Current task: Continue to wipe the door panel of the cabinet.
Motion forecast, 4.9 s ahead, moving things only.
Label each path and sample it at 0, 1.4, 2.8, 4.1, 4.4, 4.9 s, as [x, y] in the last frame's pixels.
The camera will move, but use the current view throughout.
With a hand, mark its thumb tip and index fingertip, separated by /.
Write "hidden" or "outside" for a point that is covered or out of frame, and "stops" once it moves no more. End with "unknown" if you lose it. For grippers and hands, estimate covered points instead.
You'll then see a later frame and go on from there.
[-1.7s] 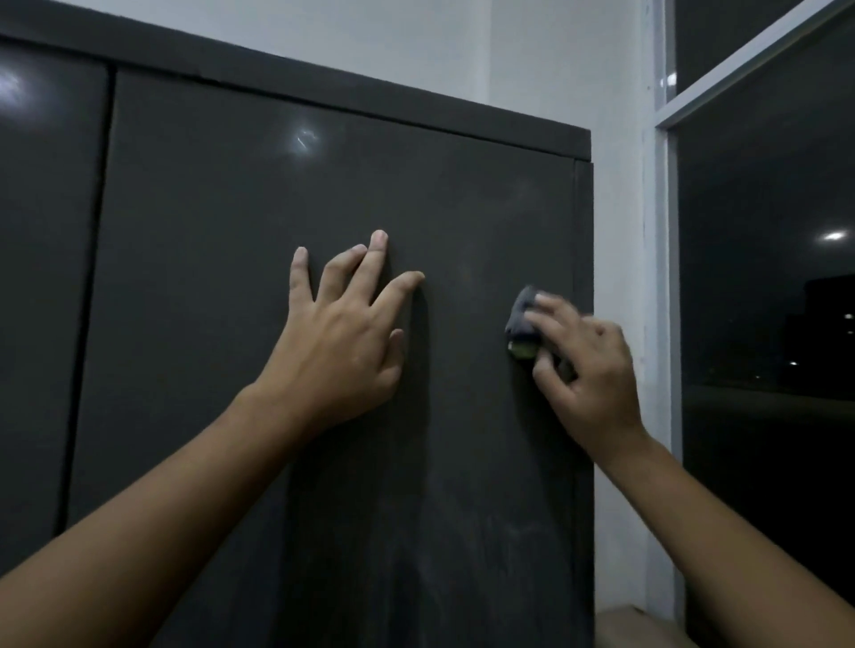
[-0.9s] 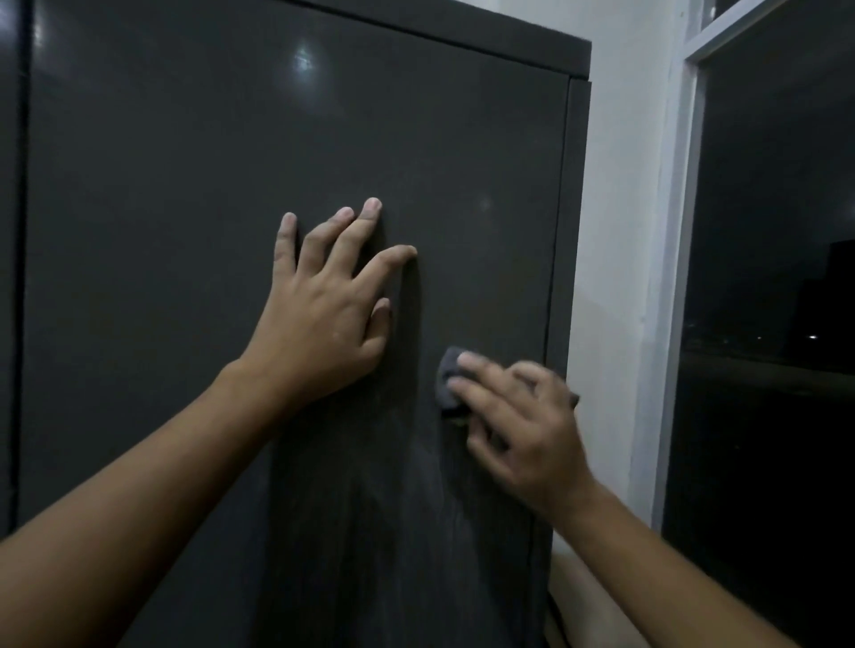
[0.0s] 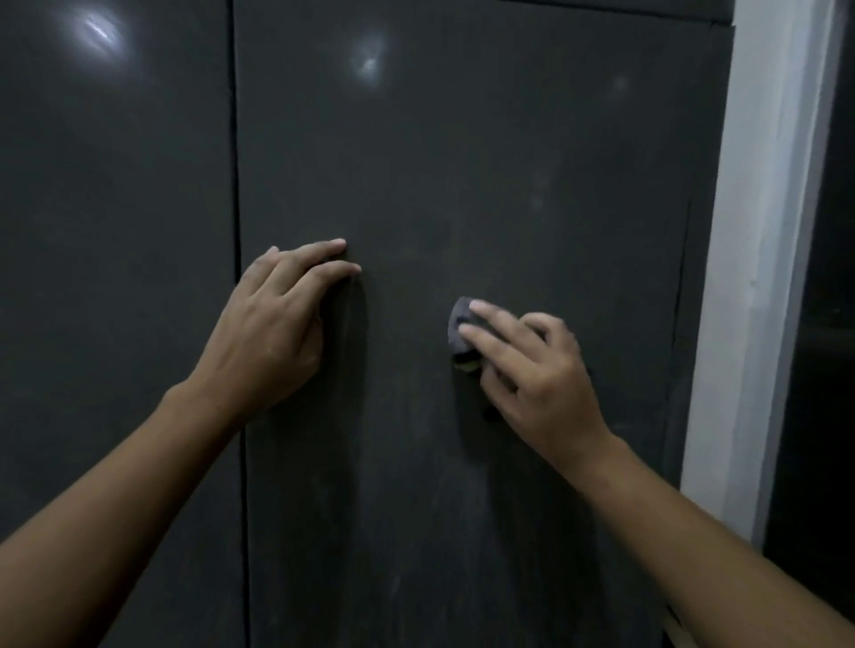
grey cloth with green trim: [465, 335] [261, 463] [619, 445] [580, 518] [533, 480] [512, 453]
left hand: [312, 314]/[347, 266] [227, 353]/[247, 281] [485, 411]/[485, 354] [487, 409]/[485, 351] [486, 410]/[485, 354] [430, 420]/[457, 386]
right hand: [488, 352]/[466, 322] [287, 484]/[254, 461] [652, 456]/[620, 432] [604, 534]/[576, 508] [556, 503]/[531, 463] [530, 483]/[526, 431]

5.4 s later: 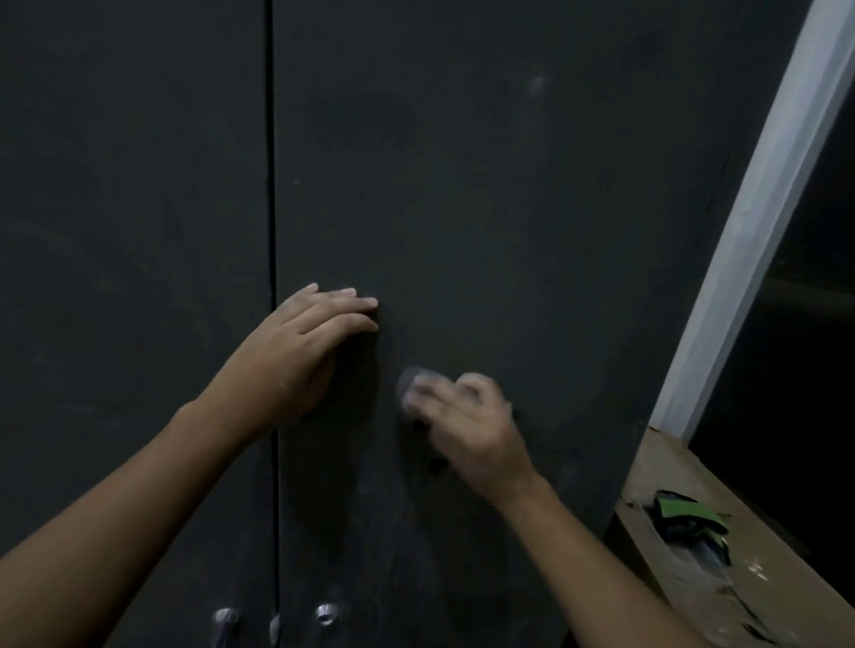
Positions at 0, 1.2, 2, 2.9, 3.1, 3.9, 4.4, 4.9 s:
grey cloth with green trim: [415, 390] [294, 392] [336, 463] [601, 471] [603, 427] [592, 404] [510, 493] [337, 481]
left hand: [333, 347]/[369, 326] [203, 411]/[242, 362] [384, 494]/[331, 448] [609, 506]/[631, 476] [602, 455]/[618, 423] [583, 432]/[593, 399] [486, 538]/[521, 497] [350, 501]/[334, 469]
right hand: [435, 404]/[412, 388] [317, 407]/[288, 387] [393, 465]/[351, 439] [607, 356]/[594, 333] [625, 355]/[597, 341] [647, 359]/[610, 350] [569, 420]/[550, 367] [457, 461]/[422, 414]

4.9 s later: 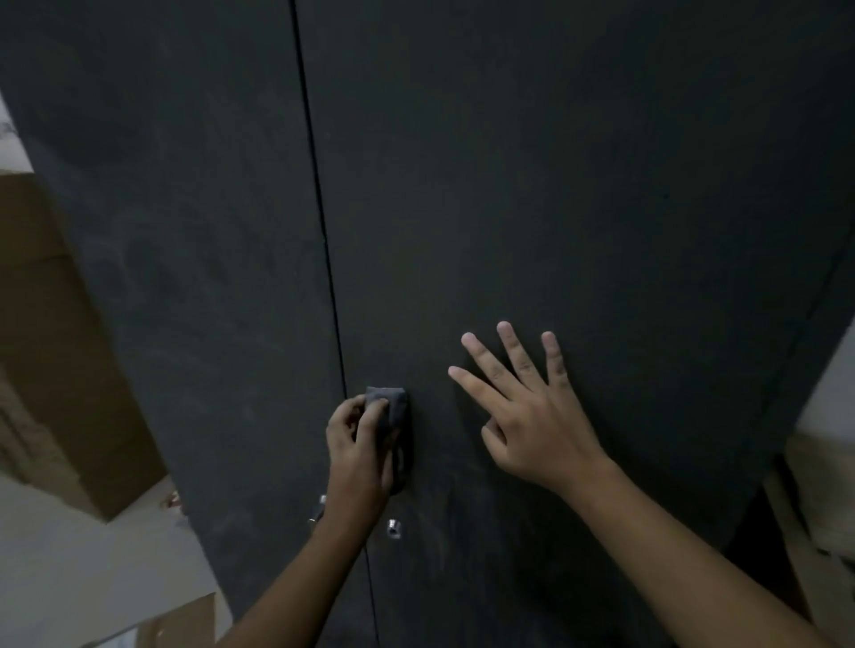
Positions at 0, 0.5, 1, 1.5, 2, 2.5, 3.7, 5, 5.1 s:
grey cloth with green trim: [387, 413] [318, 302] [295, 220] [229, 58] outside [292, 103] outside outside outside
left hand: [397, 432]/[386, 402] [319, 324]/[306, 290] [288, 234]/[285, 202] [225, 94]/[216, 45] [226, 6]/outside [282, 132]/[295, 100] outside outside outside
right hand: [493, 416]/[460, 362] [406, 364]/[379, 321] [381, 300]/[352, 252] [342, 155]/[308, 92] [351, 143]/[337, 48] [348, 142]/[339, 44] [353, 152]/[344, 51] outside outside

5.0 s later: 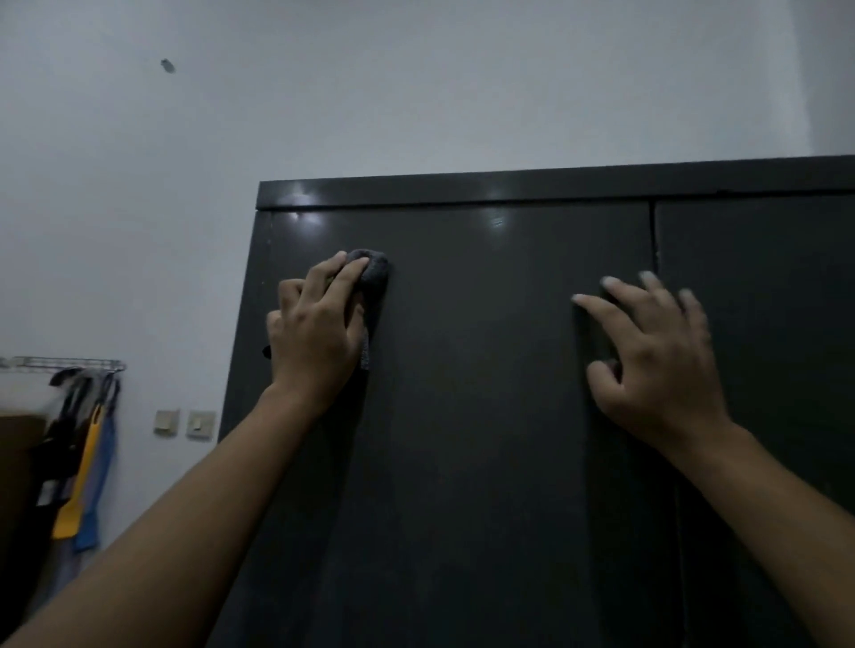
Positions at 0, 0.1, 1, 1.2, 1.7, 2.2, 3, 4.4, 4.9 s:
grey cloth with green trim: [367, 281] [355, 293] [387, 364] [308, 285] [270, 441] [234, 472] [231, 554] [495, 505] [560, 486]
left hand: [357, 306]/[359, 259] [345, 319]/[344, 273] [363, 398]/[397, 368] [282, 312]/[300, 261] [256, 477]/[259, 421] [225, 484]/[217, 441] [226, 556]/[215, 522] [491, 540]/[499, 494] [542, 531]/[560, 480]
right hand: [601, 361]/[586, 296] [562, 348]/[537, 291] [512, 333]/[495, 293] [454, 345]/[432, 298] [425, 391]/[398, 345] [412, 407]/[386, 350] [395, 437]/[373, 373] [611, 440]/[575, 389] [633, 446]/[605, 383]

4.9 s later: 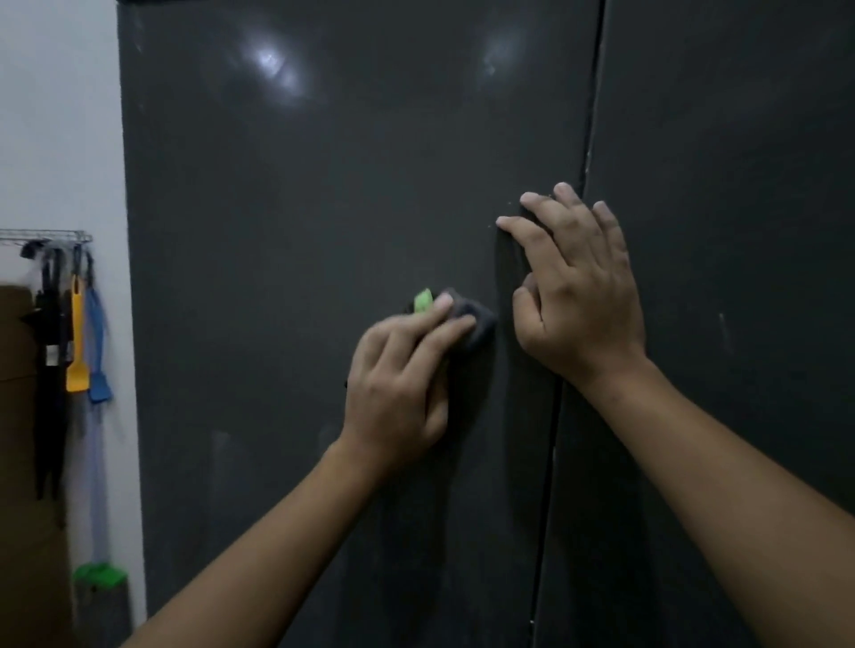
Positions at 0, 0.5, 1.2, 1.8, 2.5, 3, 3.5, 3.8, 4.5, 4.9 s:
grey cloth with green trim: [457, 319] [387, 363] [562, 299] [700, 227] [652, 448] [757, 395] [661, 470] [580, 408] [373, 407] [290, 520]
left hand: [436, 360]/[457, 314] [365, 390]/[381, 354] [549, 337]/[571, 299] [685, 276]/[697, 221] [592, 433]/[649, 411] [572, 494]/[576, 409] [508, 499]/[540, 422] [420, 463]/[449, 392] [215, 439]/[240, 367] [184, 455]/[214, 389]
right hand: [535, 280]/[516, 214] [525, 294]/[506, 233] [645, 276]/[619, 253] [791, 292]/[751, 212] [646, 505]/[647, 408] [811, 413]/[751, 378] [684, 523]/[640, 489] [584, 436]/[574, 383] [388, 429]/[370, 387] [303, 568]/[275, 551]

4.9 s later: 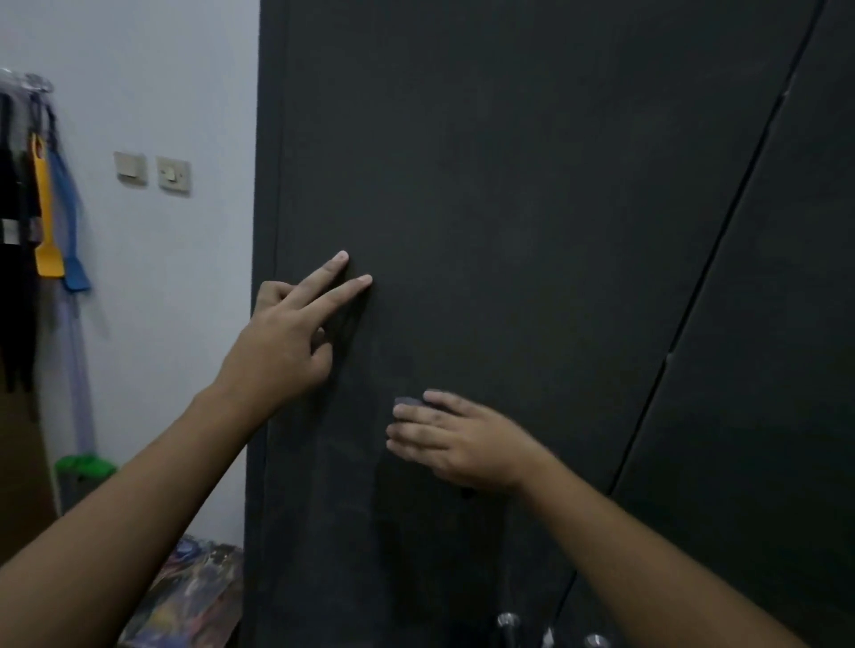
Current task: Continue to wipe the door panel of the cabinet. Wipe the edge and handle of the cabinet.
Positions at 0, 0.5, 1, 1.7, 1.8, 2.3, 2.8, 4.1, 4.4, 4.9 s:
grey cloth with green trim: [407, 405] [346, 342] [303, 275] [254, 356] [255, 403] [265, 460] [389, 437] [586, 523] [594, 368] [596, 432]
left hand: [321, 339]/[363, 274] [261, 294]/[263, 278] [239, 373]/[268, 355] [219, 479]/[251, 413] [216, 480]/[246, 436] [293, 464]/[270, 445] [406, 442]/[384, 415] [557, 528]/[579, 493] [591, 385]/[569, 351] [561, 445]/[588, 405]
right hand: [427, 444]/[395, 430] [350, 391]/[321, 368] [313, 320]/[284, 288] [271, 406]/[236, 384] [274, 454]/[242, 434] [304, 475]/[267, 459] [507, 372]/[473, 343] [653, 414]/[640, 383] [663, 426]/[647, 387] [691, 446]/[666, 412]

